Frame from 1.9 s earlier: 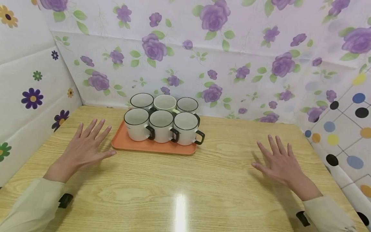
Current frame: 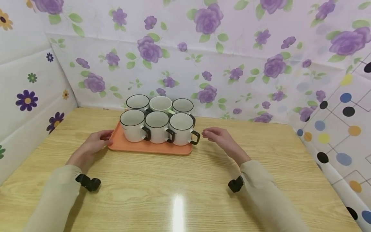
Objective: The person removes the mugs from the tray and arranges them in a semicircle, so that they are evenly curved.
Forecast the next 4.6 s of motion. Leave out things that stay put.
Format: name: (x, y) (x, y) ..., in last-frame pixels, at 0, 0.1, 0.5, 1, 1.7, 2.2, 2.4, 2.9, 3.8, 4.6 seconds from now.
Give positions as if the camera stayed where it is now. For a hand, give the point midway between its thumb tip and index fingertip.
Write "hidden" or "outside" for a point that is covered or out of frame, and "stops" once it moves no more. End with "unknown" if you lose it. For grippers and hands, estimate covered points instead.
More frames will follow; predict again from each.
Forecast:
white mug with black rim and handle: (181, 129) (181, 129) (181, 129) (181, 129) (185, 127) (193, 113) (201, 103) (219, 106) (211, 116) (211, 116)
right hand: (203, 131) (199, 131) (189, 135) (190, 134) (196, 129) (210, 116) (218, 107) (230, 109) (221, 117) (222, 115)

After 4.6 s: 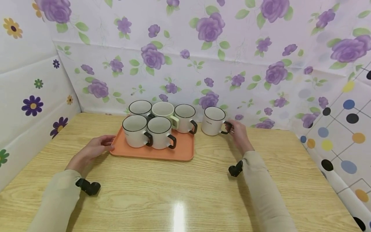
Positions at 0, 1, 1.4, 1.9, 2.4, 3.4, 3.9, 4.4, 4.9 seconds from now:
white mug with black rim and handle: (159, 133) (159, 133) (159, 133) (159, 133) (160, 132) (164, 132) (192, 112) (232, 99) (245, 109)
right hand: (224, 121) (215, 114) (187, 133) (171, 135) (167, 136) (176, 134) (207, 113) (244, 101) (254, 112)

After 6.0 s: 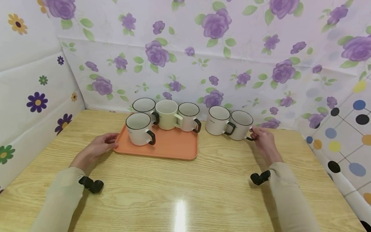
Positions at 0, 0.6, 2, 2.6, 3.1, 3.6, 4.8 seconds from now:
white mug with black rim and handle: (139, 130) (139, 130) (139, 130) (139, 130) (139, 130) (138, 129) (149, 132)
right hand: (248, 128) (248, 128) (221, 111) (172, 133) (156, 130) (145, 132) (160, 132)

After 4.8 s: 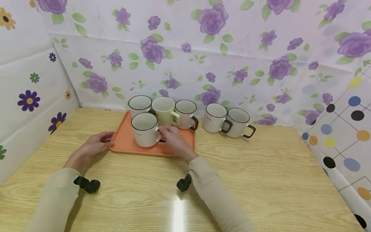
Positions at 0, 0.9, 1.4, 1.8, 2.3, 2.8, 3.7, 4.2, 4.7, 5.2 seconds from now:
white mug with black rim and handle: (146, 130) (218, 93) (265, 100) (274, 110) (267, 124) (260, 130) stops
right hand: (157, 130) (237, 97) (286, 103) (291, 114) (280, 128) (271, 135) (266, 137) (269, 133) (264, 108) (213, 109)

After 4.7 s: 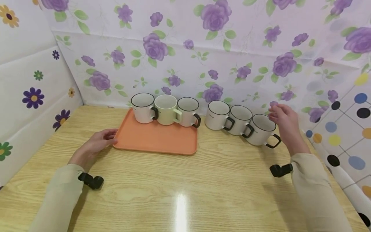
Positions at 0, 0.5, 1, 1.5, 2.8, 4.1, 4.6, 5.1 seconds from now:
white mug with black rim and handle: (188, 112) (188, 112) (188, 112) (187, 112) (203, 115) (265, 148) (267, 149) (269, 150)
right hand: (267, 106) (216, 107) (195, 112) (190, 116) (215, 118) (282, 149) unknown

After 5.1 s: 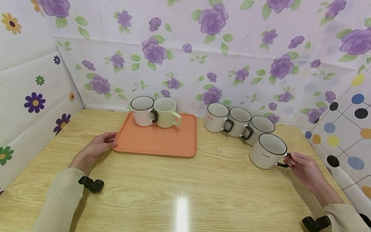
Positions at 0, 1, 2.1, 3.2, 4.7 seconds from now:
pale green mug: (165, 113) (165, 113) (165, 113) (166, 114) (201, 122)
right hand: (284, 155) (288, 139) (208, 106) (174, 118) (217, 126)

